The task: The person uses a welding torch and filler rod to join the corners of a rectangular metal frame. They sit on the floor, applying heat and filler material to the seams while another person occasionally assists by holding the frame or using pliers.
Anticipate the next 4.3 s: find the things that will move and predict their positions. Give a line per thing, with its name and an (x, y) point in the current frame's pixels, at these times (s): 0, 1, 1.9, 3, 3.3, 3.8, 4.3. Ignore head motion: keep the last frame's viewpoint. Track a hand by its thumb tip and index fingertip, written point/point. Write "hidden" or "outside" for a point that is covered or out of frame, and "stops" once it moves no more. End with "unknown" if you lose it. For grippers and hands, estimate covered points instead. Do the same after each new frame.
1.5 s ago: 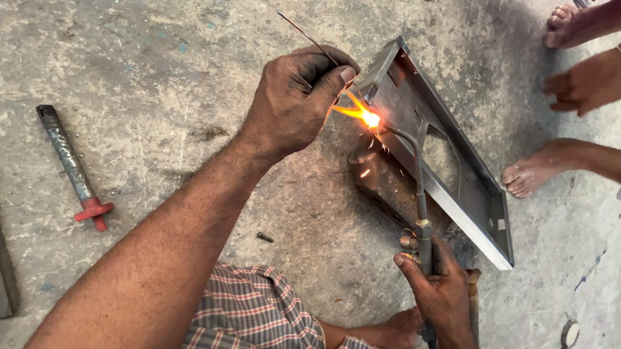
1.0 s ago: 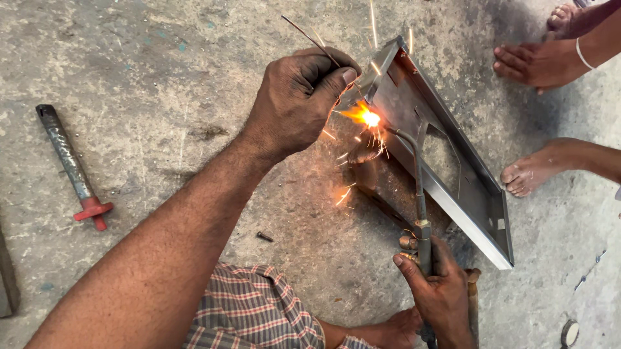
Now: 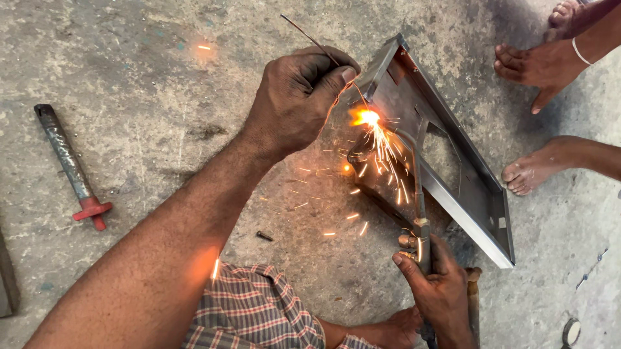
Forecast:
gas welding torch: (421, 207) (420, 207) (420, 206) (430, 215) (467, 264) (474, 341) (463, 345)
thin filler rod: (325, 52) (324, 51) (329, 53) (336, 57) (311, 54) (391, 227) hidden
left hand: (347, 74)/(352, 80) (347, 70)/(353, 76) (349, 72)/(355, 75) (341, 54)/(349, 48) (335, 63)/(338, 62) (385, 236)/(384, 223) (31, 227)/(69, 201)
right hand: (399, 257)/(411, 238) (396, 256)/(412, 239) (397, 255)/(412, 237) (408, 269)/(421, 239) (448, 320)/(456, 295) outside outside

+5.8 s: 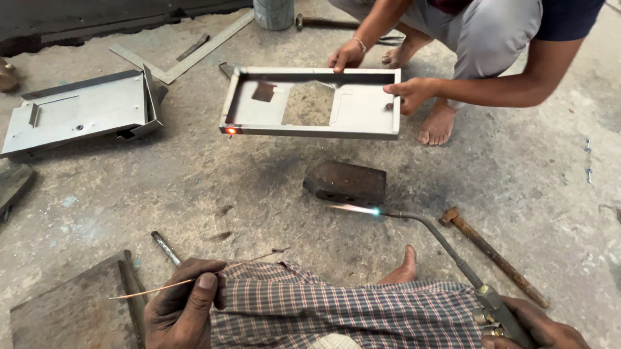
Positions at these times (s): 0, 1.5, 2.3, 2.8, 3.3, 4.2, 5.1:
gas welding torch: (470, 273) (479, 283) (522, 284) (576, 316) (543, 290) (540, 268) (510, 233)
thin filler rod: (199, 278) (177, 269) hidden hidden hidden (322, 216) hidden
rectangular metal frame with cutout: (312, 103) (312, 103) (312, 103) (328, 191) (372, 167) (377, 175) (377, 175)
left hand: (209, 276)/(218, 265) (180, 267)/(193, 258) (284, 259)/(297, 244) (405, 236)/(392, 223) (358, 234)/(357, 231) (337, 215)/(336, 208) (304, 186)/(307, 182)
right hand: (485, 336)/(497, 298) (490, 344)/(503, 311) outside/(545, 327) outside outside/(573, 330) (560, 343)/(570, 319) (515, 280)/(529, 271)

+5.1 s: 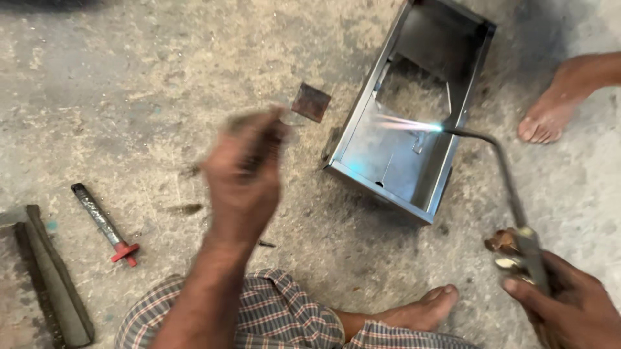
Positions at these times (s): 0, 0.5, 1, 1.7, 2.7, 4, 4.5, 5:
gas welding torch: (518, 213) (548, 230) (511, 256) (518, 246) (495, 227) (464, 223) (466, 222) (471, 212)
thin filler rod: hidden hidden (238, 119) (226, 122) (236, 127) (254, 137) (266, 140) (265, 136)
left hand: (287, 125)/(293, 116) (328, 155)/(339, 138) (242, 128)/(240, 102) (233, 128)/(228, 110) (242, 129)/(240, 113) (262, 133)/(272, 139) (271, 135)/(280, 132) (270, 131)/(277, 128)
right hand: (502, 269)/(513, 254) (534, 301)/(556, 279) (511, 321)/(525, 295) (519, 316)/(531, 289) (502, 302)/(509, 279) (479, 299)/(489, 269) (480, 295)/(490, 270) (486, 291)/(487, 261)

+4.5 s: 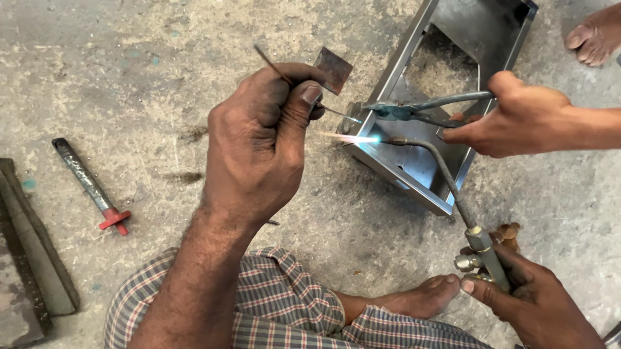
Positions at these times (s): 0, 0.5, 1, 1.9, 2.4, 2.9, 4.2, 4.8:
gas welding torch: (466, 213) (477, 206) (493, 213) (566, 190) (533, 186) (526, 184) (615, 182) (555, 196)
thin filler rod: (303, 94) (303, 89) (297, 87) (293, 77) (303, 78) (308, 81) (273, 38) (316, 67)
left hand: (311, 89)/(321, 87) (313, 83)/(319, 81) (305, 87)/(320, 86) (305, 84)/(316, 79) (313, 87)/(325, 92) (320, 90)/(329, 91) (279, 84)/(277, 50) (322, 84)/(326, 80)
right hand: (468, 286)/(478, 262) (477, 284)/(481, 255) (503, 296)/(508, 263) (584, 261)/(593, 248) (548, 249)/(566, 253) (545, 245)/(560, 249) (612, 257)/outside (561, 254)/(586, 272)

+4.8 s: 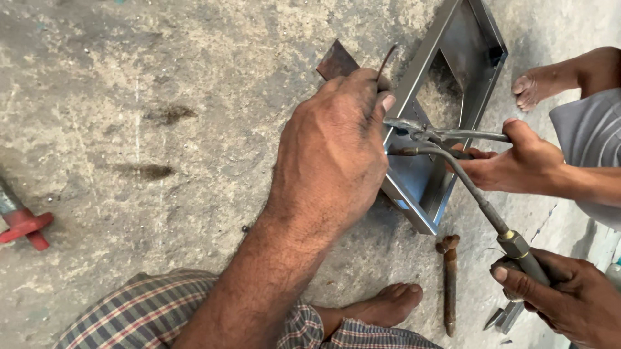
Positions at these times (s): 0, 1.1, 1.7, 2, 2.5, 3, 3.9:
gas welding torch: (495, 219) (494, 216) (496, 218) (493, 217) (494, 217) (495, 219) (508, 220)
right hand: (497, 267)/(510, 281) (500, 268)/(512, 276) (506, 289)/(506, 265) (503, 284)/(503, 267) (500, 285)/(499, 264) (503, 286)/(502, 266) (513, 290)/(514, 270)

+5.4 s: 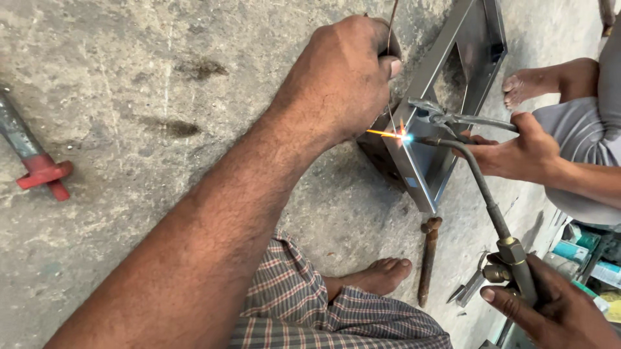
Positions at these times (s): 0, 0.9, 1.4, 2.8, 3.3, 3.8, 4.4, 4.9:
gas welding torch: (499, 223) (494, 219) (494, 219) (491, 218) (491, 216) stops
left hand: (400, 62)/(390, 62) (400, 62)/(396, 61) (401, 62)/(397, 61) stops
right hand: (489, 291)/(500, 264) (485, 284)/(492, 260) (487, 281)/(492, 259) (484, 281)/(488, 256) (485, 281)/(488, 255) (485, 281)/(488, 257) stops

